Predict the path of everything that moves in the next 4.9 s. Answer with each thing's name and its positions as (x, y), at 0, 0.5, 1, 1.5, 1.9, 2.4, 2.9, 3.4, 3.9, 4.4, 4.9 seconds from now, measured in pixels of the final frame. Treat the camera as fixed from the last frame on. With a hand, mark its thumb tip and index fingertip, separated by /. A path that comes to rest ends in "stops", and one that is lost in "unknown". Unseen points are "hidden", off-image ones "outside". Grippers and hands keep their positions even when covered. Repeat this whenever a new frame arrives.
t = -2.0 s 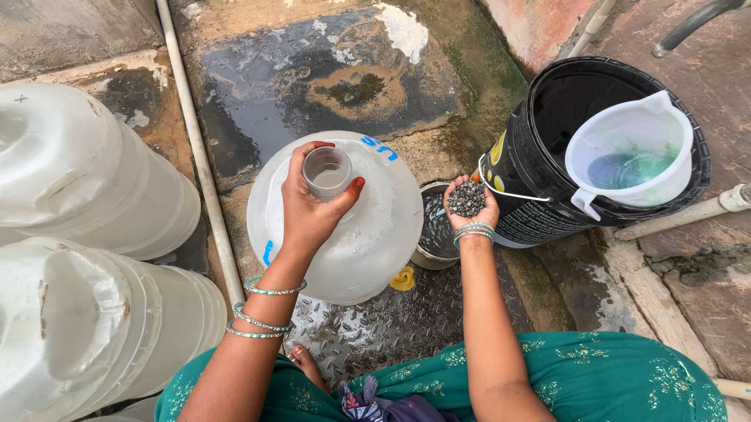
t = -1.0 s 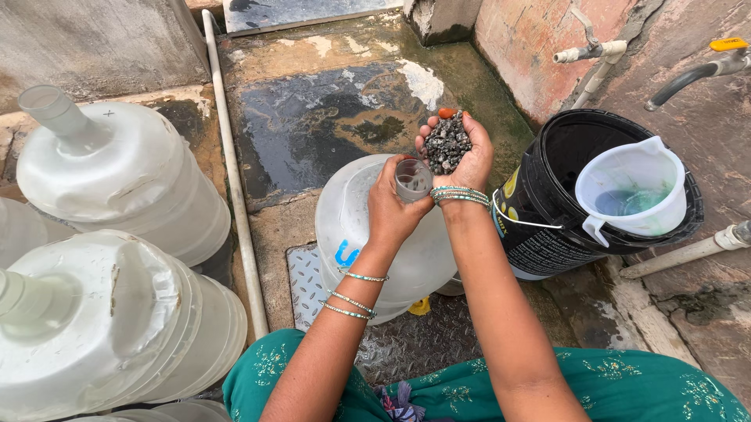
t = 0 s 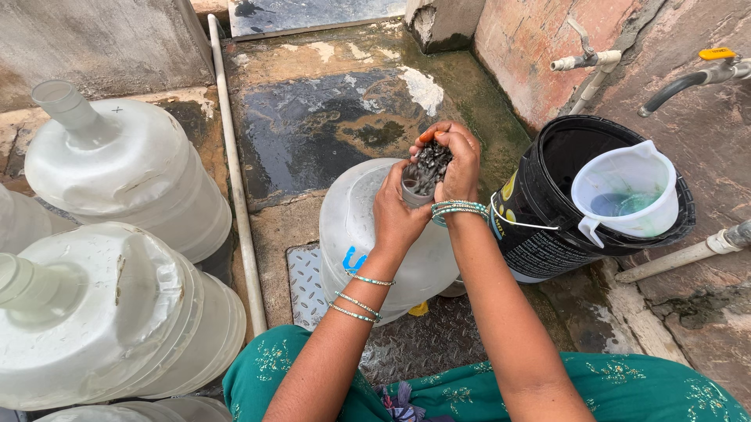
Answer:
clear water jug with blue US lettering: (392, 238) (393, 237) (392, 243) (374, 232) (374, 221) (373, 223) (375, 225) (375, 230) (398, 234) stops
handful of dark gravel: hidden hidden hidden hidden hidden hidden (461, 244) (465, 245) (503, 192) (464, 185) (465, 189)
left hand: (443, 199)/(417, 166) (446, 193)/(416, 153) (439, 193)/(419, 187) (402, 195)/(386, 176) (405, 200)/(382, 177) (404, 197)/(378, 176) (405, 198)/(378, 176) (403, 201)/(376, 176) (458, 216)/(438, 181) (464, 217)/(443, 187) (467, 219)/(446, 178)
right hand: (442, 137)/(431, 136) (447, 128)/(415, 141) (491, 125)/(477, 130) (436, 263)/(456, 243) (414, 262)/(417, 253) (429, 240)/(422, 246) (468, 227)/(461, 224) (476, 227)/(468, 224) (524, 174)/(520, 165) (498, 153)/(478, 158) (511, 153)/(468, 166)

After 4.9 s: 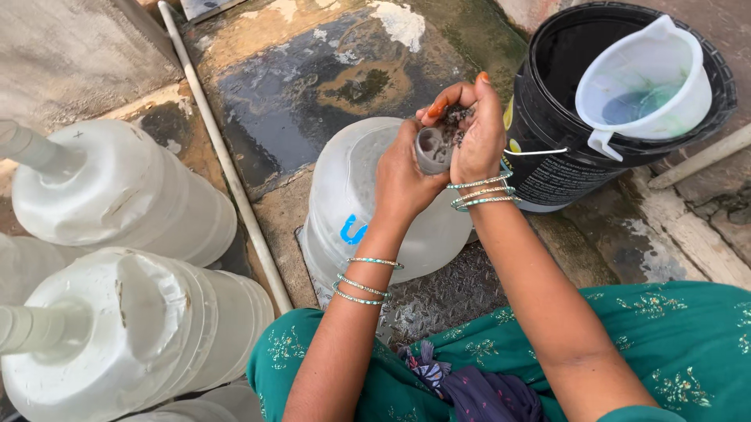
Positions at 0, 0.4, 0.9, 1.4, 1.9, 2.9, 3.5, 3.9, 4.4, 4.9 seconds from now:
clear water jug with blue US lettering: (387, 202) (386, 200) (379, 203) (378, 201) (378, 202) (339, 195) (329, 202) (316, 218) (349, 221) (319, 266)
handful of dark gravel: (447, 132) (438, 119) hidden hidden hidden hidden hidden hidden hidden hidden
purple and teal toothbrush: (458, 171) (458, 171) (458, 171) (458, 171) (458, 171) (458, 171) (446, 131) (354, 104) (264, 136) (325, 173)
left hand: (458, 164)/(426, 126) (450, 167)/(417, 121) (443, 163)/(411, 122) (441, 164)/(409, 120) (440, 159)/(405, 135) (369, 172)/(338, 153) (360, 168)/(330, 149) (345, 181)/(323, 155) (369, 204)/(352, 158) (267, 413)/(212, 399)
right hand: (489, 77)/(445, 105) (469, 72)/(415, 104) (472, 80)/(402, 98) (480, 78)/(404, 86) (468, 91)/(405, 104) (455, 219)/(468, 193) (452, 131)/(453, 125) (381, 95)/(391, 94) (316, 110)/(336, 97) (339, 137)/(346, 149)

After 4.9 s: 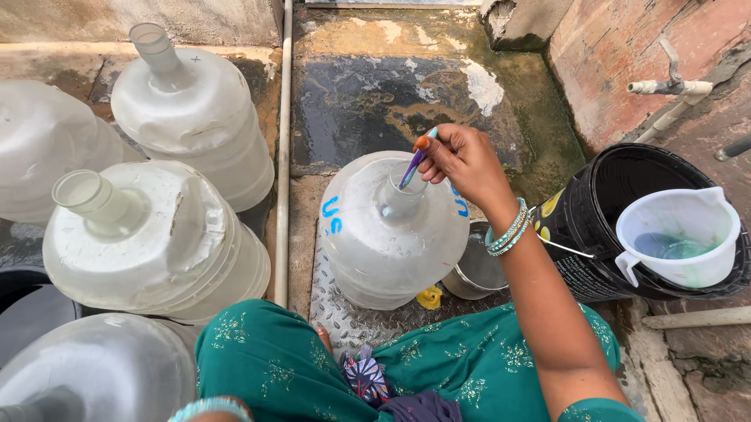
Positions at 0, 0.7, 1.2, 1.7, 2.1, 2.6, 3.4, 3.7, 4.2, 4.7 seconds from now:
clear water jug with blue US lettering: (393, 230) (393, 230) (393, 218) (385, 228) (385, 228) (385, 228) (385, 225) (382, 217) stops
purple and teal toothbrush: (415, 162) (411, 160) (415, 166) (398, 159) (401, 166) (395, 159) (414, 154) (402, 130) (411, 123) (407, 149)
left hand: (366, 301)/(354, 268) (414, 181)/(396, 133) (419, 194)/(406, 148) (479, 253)/(489, 236) (478, 265)/(492, 252) (471, 267)/(485, 266) (415, 174)/(410, 147) (415, 136)/(421, 144) (421, 130)/(419, 141) (416, 162)/(422, 158)
right hand: (423, 140)/(421, 152) (419, 135)/(421, 134) (423, 140)/(421, 142) (394, 133)/(403, 134) (392, 130)/(405, 131) (384, 127)/(393, 125) (421, 130)/(424, 130) (421, 172)/(437, 161) (333, 268)/(313, 254) (394, 206)/(408, 188)

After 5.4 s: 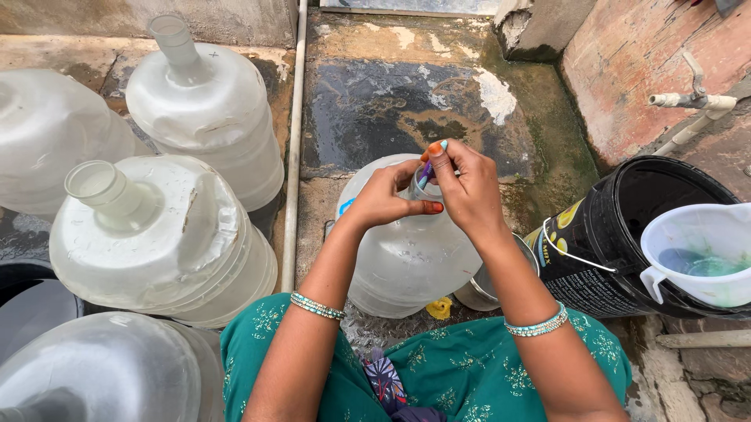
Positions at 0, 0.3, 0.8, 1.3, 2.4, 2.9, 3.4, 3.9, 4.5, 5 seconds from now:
clear water jug with blue US lettering: (408, 237) (413, 240) (415, 240) (416, 237) (416, 236) (415, 236) (425, 233) (432, 233) stops
purple and teal toothbrush: (427, 172) (463, 164) (469, 167) (448, 171) (473, 169) (483, 175) (493, 172) (501, 175) (432, 174) (456, 173)
left hand: (442, 212)/(438, 167) (449, 229)/(433, 186) (426, 236)/(428, 188) (429, 237)/(429, 187) (427, 237)/(428, 189) (414, 242)/(428, 186) (413, 241)/(432, 186) (416, 241)/(434, 188) (416, 239)/(424, 189) (410, 229)/(434, 183)
right hand: (435, 138)/(428, 152) (487, 132)/(475, 146) (495, 142)/(484, 151) (458, 137)/(459, 140) (486, 140)/(481, 155) (501, 145)/(494, 158) (516, 147)/(510, 157) (510, 137)/(504, 151) (438, 180)/(441, 175) (482, 136)/(464, 156)

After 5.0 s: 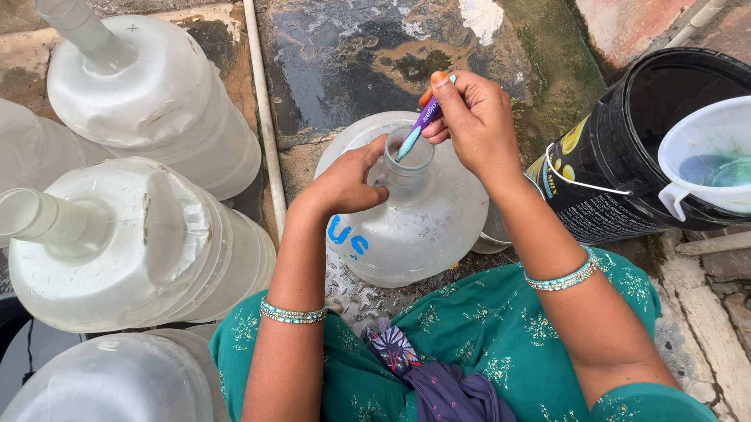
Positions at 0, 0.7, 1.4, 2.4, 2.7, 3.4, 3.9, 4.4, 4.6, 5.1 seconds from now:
purple and teal toothbrush: (420, 125) (405, 145) (440, 133) (447, 139) (419, 138) (432, 136) (418, 142) (404, 150) (433, 136) (430, 137)
left hand: (385, 197)/(404, 140) (433, 192)/(397, 133) (399, 214)/(396, 135) (409, 207)/(397, 145) (408, 206)/(395, 141) stops
right hand: (441, 75)/(428, 103) (394, 114)/(400, 127) (453, 89)/(448, 111) (469, 108)/(465, 119) (419, 99)/(422, 111) (451, 93)/(450, 115) (408, 101)/(414, 113) (380, 115)/(396, 128) (449, 107)/(450, 125) (438, 117)/(439, 132)

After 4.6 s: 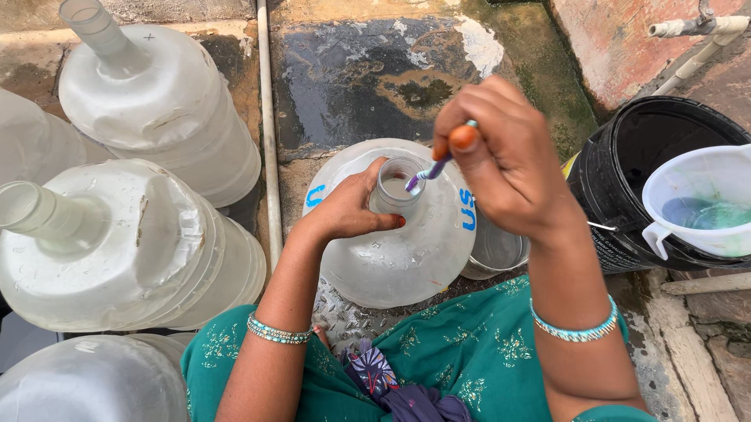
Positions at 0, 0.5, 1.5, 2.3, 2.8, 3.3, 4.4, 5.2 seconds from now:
clear water jug with blue US lettering: (390, 223) (388, 223) (380, 235) (384, 215) (395, 216) (399, 219) stops
purple and teal toothbrush: (437, 166) (434, 168) (431, 156) (392, 173) (411, 167) (415, 167) (436, 161) (411, 178)
left hand: (400, 227)/(397, 167) (400, 227)/(396, 170) (397, 244)/(409, 184) (382, 212)/(406, 154) (412, 216)/(412, 145) (420, 240)/(413, 153) (416, 223)/(404, 164) (420, 235)/(408, 157)
right hand: (454, 142)/(453, 157) (443, 150)/(442, 163) (452, 98)/(441, 132) (385, 125)/(393, 144) (400, 111)/(408, 135) (412, 107)/(414, 134) (442, 112)/(444, 138) (399, 129)/(409, 152)

